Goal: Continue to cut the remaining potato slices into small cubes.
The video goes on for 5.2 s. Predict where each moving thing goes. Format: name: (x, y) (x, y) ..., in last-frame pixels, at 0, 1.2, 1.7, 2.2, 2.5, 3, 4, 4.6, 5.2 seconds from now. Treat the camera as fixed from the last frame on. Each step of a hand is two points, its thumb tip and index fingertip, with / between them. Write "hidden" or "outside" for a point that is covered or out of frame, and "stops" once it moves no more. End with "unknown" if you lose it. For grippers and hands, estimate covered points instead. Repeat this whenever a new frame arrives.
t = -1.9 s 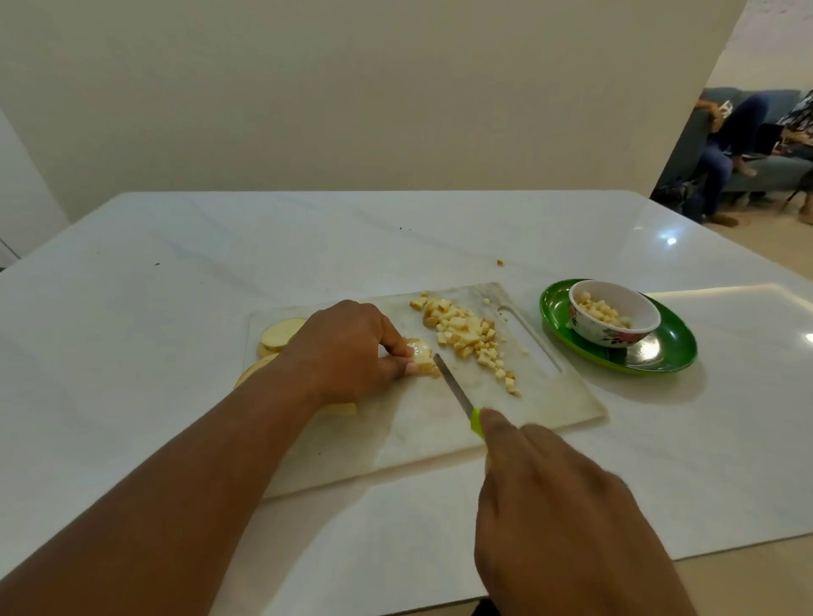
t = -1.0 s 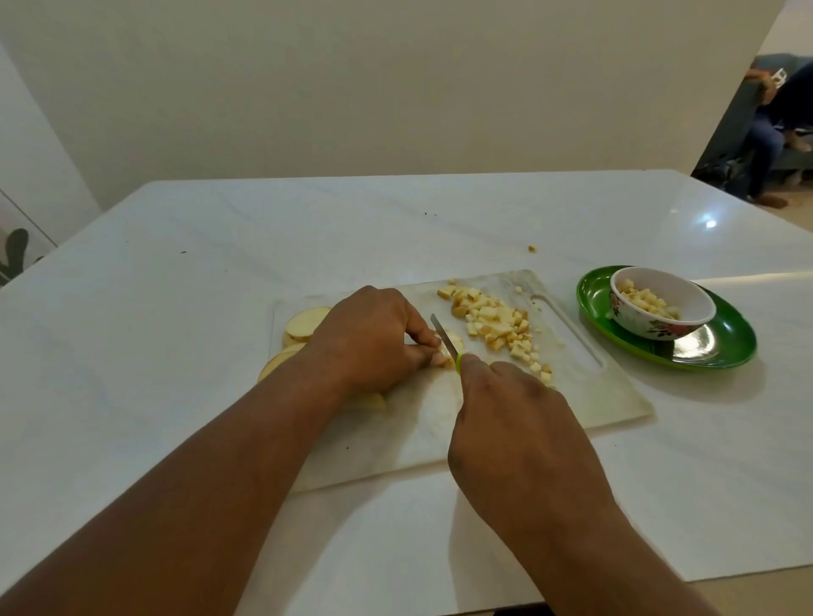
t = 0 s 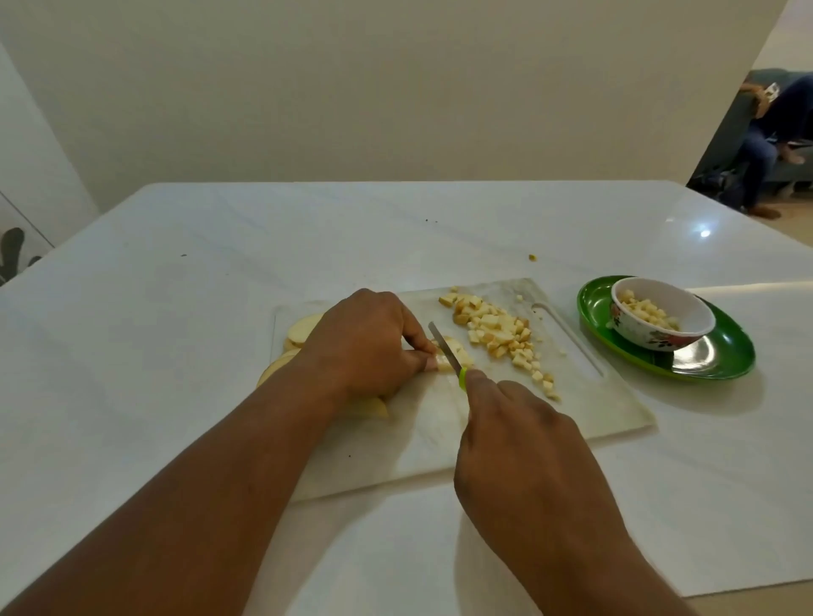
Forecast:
green-handled knife: (462, 375) (488, 447) (463, 389) (458, 390) (470, 416) (505, 423) (480, 398) (489, 376) (484, 324)
potato slice cut into strips: (452, 356) (452, 356) (452, 356) (452, 356) (452, 356) (456, 359) (472, 352) hidden hidden
small round potato slice: hidden hidden hidden hidden hidden hidden hidden (361, 331) (389, 318)
left hand: (437, 354)/(434, 347) (446, 356)/(439, 350) (442, 360)/(441, 309) (442, 363)/(445, 306) (441, 360)/(445, 312) (429, 349)/(450, 276) (386, 303)/(392, 286) (376, 342)/(356, 324) (397, 332)/(382, 310)
right hand: (480, 401)/(464, 335) (507, 495)/(498, 389) (477, 422)/(474, 338) (475, 426)/(466, 339) (493, 458)/(483, 363) (515, 458)/(512, 369) (497, 430)/(484, 352) (512, 399)/(496, 328) (513, 345)/(490, 304)

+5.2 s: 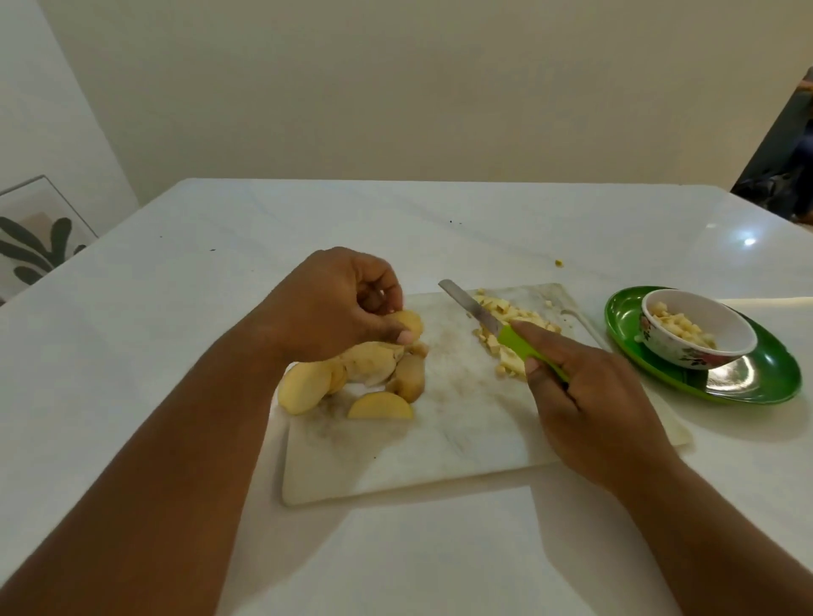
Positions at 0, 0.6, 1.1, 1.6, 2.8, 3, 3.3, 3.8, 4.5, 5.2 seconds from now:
green-handled knife: (503, 333) (514, 366) (534, 415) (518, 409) (491, 370) (475, 377) (495, 418) (531, 314) (520, 304) (534, 392)
small round potato slice: (404, 325) (460, 361) (458, 358) (458, 358) (458, 358) (458, 358) (458, 358) (458, 357) (476, 358) (467, 354)
left hand: (414, 336)/(399, 313) (457, 368)/(450, 342) (457, 357)/(442, 353) (437, 358)/(445, 353) unknown
right hand: (533, 356)/(510, 312) (538, 395)/(510, 350) (536, 419)/(512, 340) (521, 417)/(503, 334) (501, 392)/(493, 374) (487, 409)/(490, 394) (499, 444)/(480, 359) (553, 334)/(538, 285) (547, 327)/(526, 301) (550, 449)/(536, 393)

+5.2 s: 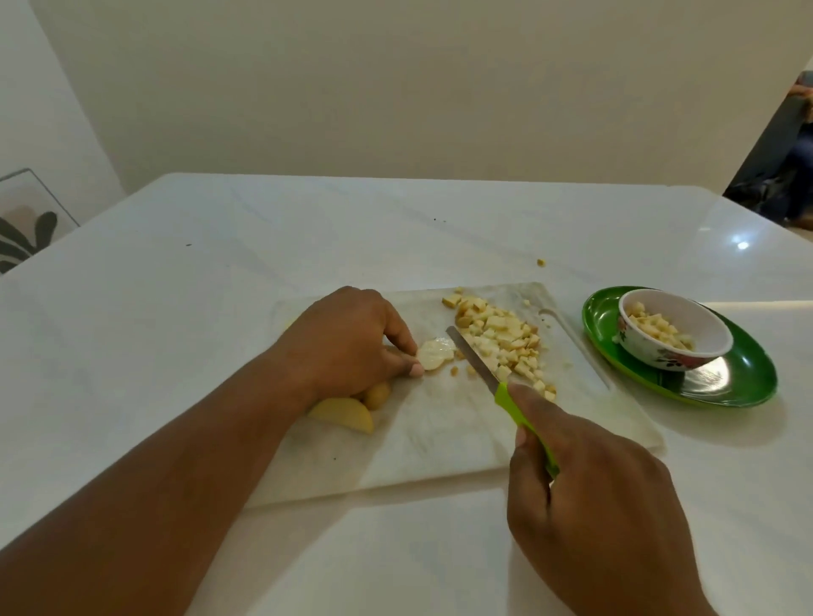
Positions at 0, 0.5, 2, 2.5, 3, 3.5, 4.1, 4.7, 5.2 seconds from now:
green-handled knife: (500, 392) (506, 404) (483, 383) (491, 418) (497, 386) (456, 385) (471, 429) (454, 400) (460, 408)
left hand: (424, 366)/(416, 349) (452, 374)/(452, 329) (446, 358)/(449, 289) (443, 347)/(443, 335) (426, 339)/(444, 310) (427, 351)/(447, 248) (424, 347)/(435, 352) (424, 353)/(432, 353) (435, 364)/(434, 365)
right hand: (514, 452)/(503, 393) (512, 477)/(503, 415) (491, 426)/(476, 375) (494, 426)/(481, 372) (504, 403)/(487, 346) (460, 410)/(452, 344) (476, 457)/(469, 399) (457, 428)/(449, 403) (464, 430)/(453, 391)

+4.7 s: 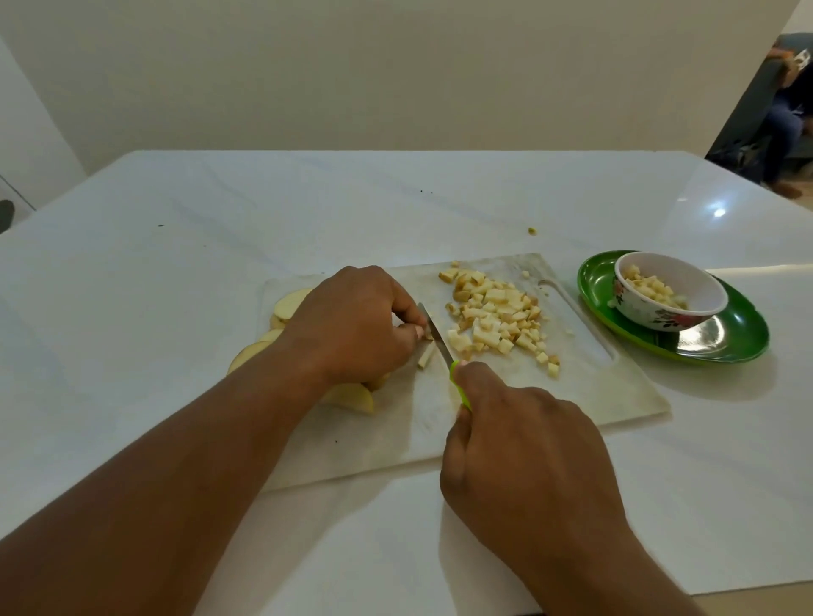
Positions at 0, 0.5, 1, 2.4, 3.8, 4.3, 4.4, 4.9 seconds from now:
green-handled knife: (455, 370) (459, 376) (478, 408) (484, 436) (448, 369) (509, 377) (486, 379) (425, 313)
left hand: (420, 325)/(427, 325) (432, 336)/(430, 337) (443, 352)/(428, 341) (457, 347)/(452, 344) (409, 307)/(444, 276) (412, 285)/(426, 265) (416, 285)/(427, 266) (463, 271)/(469, 248)
right hand: (459, 397)/(450, 372) (466, 398)/(454, 360) (487, 437)/(478, 358) (481, 483)/(479, 387) (460, 394)/(447, 344) (518, 402)/(514, 334) (491, 419)/(481, 350) (484, 321)/(530, 272)

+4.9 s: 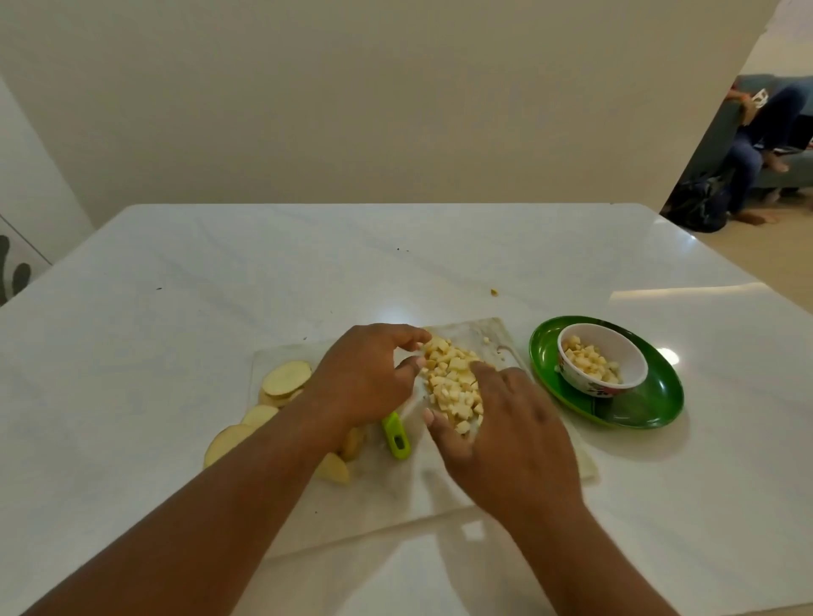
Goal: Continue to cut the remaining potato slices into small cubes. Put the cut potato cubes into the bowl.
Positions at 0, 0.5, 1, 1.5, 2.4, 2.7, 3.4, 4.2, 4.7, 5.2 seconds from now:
bunch of diced potato cubes: (453, 382) (435, 359) (410, 346) (466, 327) (589, 286) (591, 333) (596, 356) stops
left hand: (422, 351)/(429, 327) (423, 334)/(436, 277) (405, 318)/(392, 258) (417, 309)/(442, 315) (553, 274)/(567, 285) (587, 279)/(608, 280) (512, 266)/(517, 275) (396, 281)/(414, 288) (326, 280)/(366, 282) (401, 289)/(437, 306)
right hand: (432, 405)/(476, 355) (406, 369)/(451, 311) (402, 360)/(410, 346) (394, 351)/(396, 336) (566, 272)/(557, 287) (607, 303)/(586, 307) (587, 277)/(575, 285) (403, 361)/(394, 361) (397, 352)/(384, 337) (443, 346)/(444, 333)

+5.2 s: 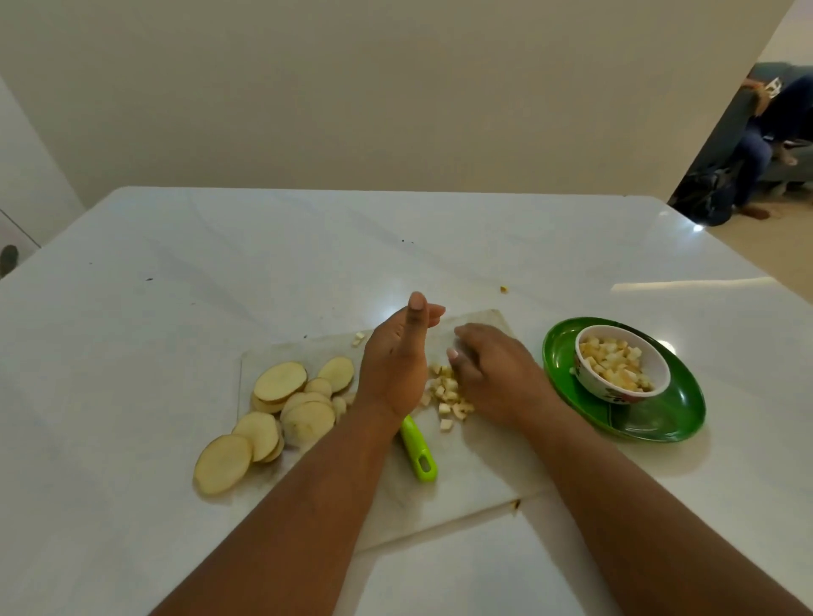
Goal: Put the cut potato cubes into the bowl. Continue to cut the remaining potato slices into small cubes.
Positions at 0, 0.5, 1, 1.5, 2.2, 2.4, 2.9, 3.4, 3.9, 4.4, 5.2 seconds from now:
green-handled knife: (405, 419) (405, 419) (405, 419) (405, 419) (405, 419) (405, 419) (405, 419) (405, 419) (421, 388) (442, 360) (449, 391)
thick potato piece with skin: (309, 423) (309, 423) (309, 423) (309, 423) (309, 423) (309, 423) (309, 423) (309, 423) (309, 420) (401, 406) (406, 404)
left hand: (413, 291)/(448, 308) (398, 287)/(434, 308) (409, 290)/(437, 313) (423, 294)/(446, 318) (598, 320)/(598, 326) (596, 328)/(593, 329) (518, 327)/(509, 333) (299, 395)/(295, 384) (321, 443)/(307, 392) (418, 413)/(413, 380) (416, 429)/(409, 382)
right hand: (452, 349)/(452, 335) (423, 399)/(422, 360) (418, 373)/(434, 376) (422, 381)/(426, 393) (605, 300)/(612, 319) (627, 327)/(616, 329) (605, 312)/(589, 306) (423, 397)/(408, 398) (442, 406)/(443, 387) (464, 368)/(460, 358) (461, 410)/(458, 388)

